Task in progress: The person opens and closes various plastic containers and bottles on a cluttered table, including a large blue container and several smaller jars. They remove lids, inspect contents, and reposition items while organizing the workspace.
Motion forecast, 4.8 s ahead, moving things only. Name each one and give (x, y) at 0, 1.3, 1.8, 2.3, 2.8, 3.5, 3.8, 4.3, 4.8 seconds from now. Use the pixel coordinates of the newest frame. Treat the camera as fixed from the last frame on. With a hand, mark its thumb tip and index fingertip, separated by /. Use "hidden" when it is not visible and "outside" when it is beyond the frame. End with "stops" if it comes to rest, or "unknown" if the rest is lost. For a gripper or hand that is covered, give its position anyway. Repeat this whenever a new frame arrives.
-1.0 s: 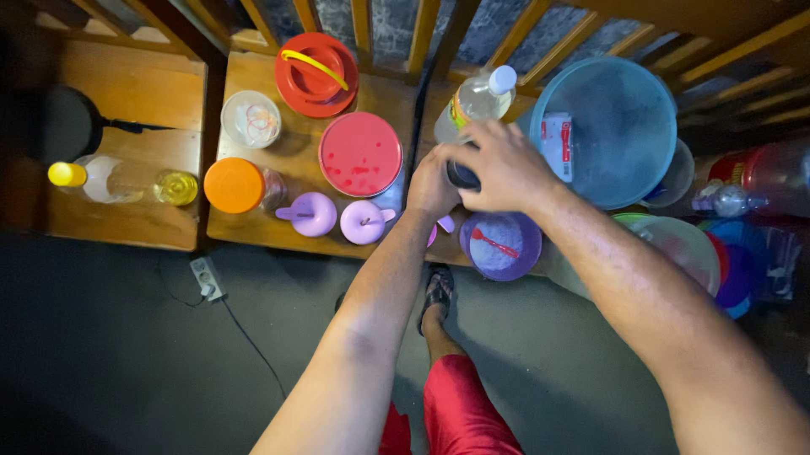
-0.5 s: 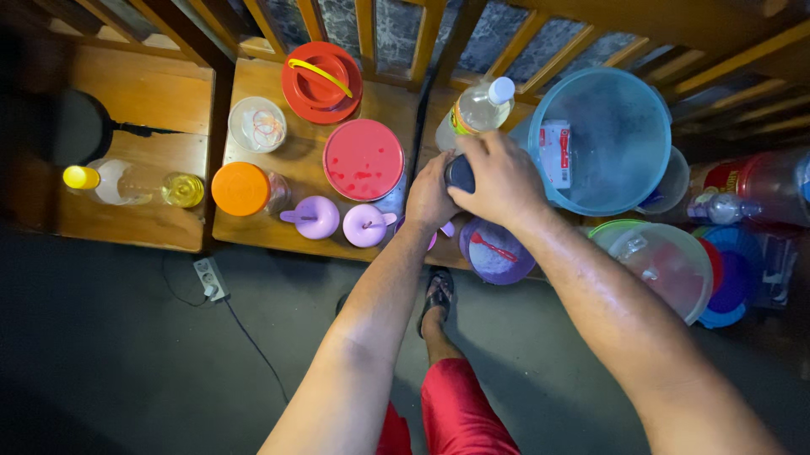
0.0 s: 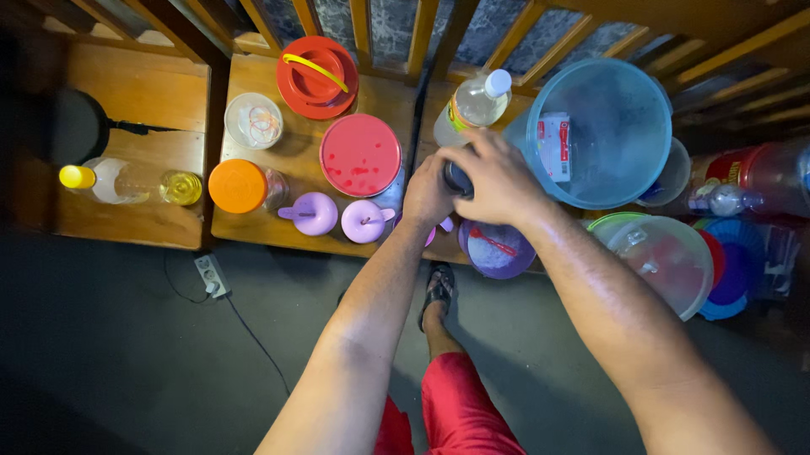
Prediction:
black bottle lid: (458, 176) (462, 167) (466, 158) (459, 285) (458, 257) (455, 250) stops
left hand: (467, 196)/(457, 150) (470, 187)/(458, 143) (468, 181)/(455, 139) (477, 192)/(441, 130) (434, 214)/(409, 165) (456, 198)/(433, 152) (495, 132)/(480, 87) (499, 122)/(493, 76) (501, 122)/(487, 73)
right hand: (458, 202)/(445, 153) (479, 180)/(455, 162) (462, 179)/(456, 135) (453, 298)/(465, 264) (443, 266)/(474, 247) (449, 271)/(467, 262) (517, 148)/(538, 128) (499, 101)/(512, 86) (493, 101)/(499, 75)

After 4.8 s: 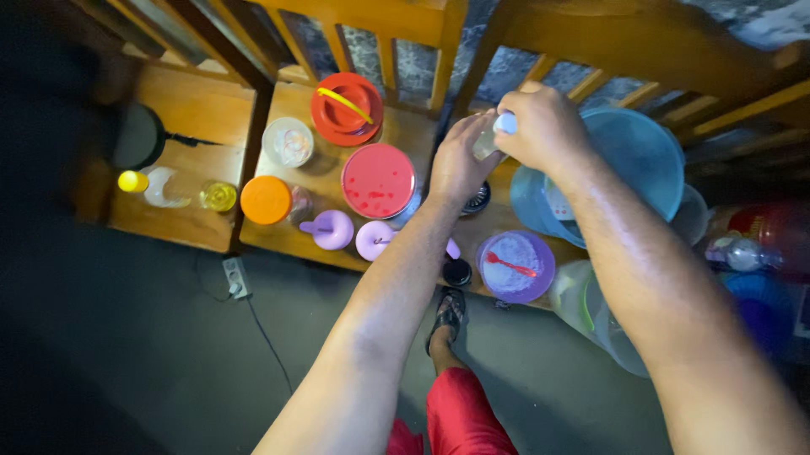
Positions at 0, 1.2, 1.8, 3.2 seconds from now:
clear bottle with yellow label: (486, 140) (460, 159) stops
small white bottle cap: (506, 123) (476, 289) (460, 283) hidden
clear container with round pinkish-red lid: (378, 181) (378, 181) (378, 181) (297, 321)
left hand: (504, 154)/(493, 110) (403, 255)/(387, 222) (355, 234)/(346, 217) (315, 381)/(226, 306)
right hand: (496, 135)/(502, 113) (469, 293)/(484, 286) (406, 261)/(417, 246) (373, 282)/(356, 266)

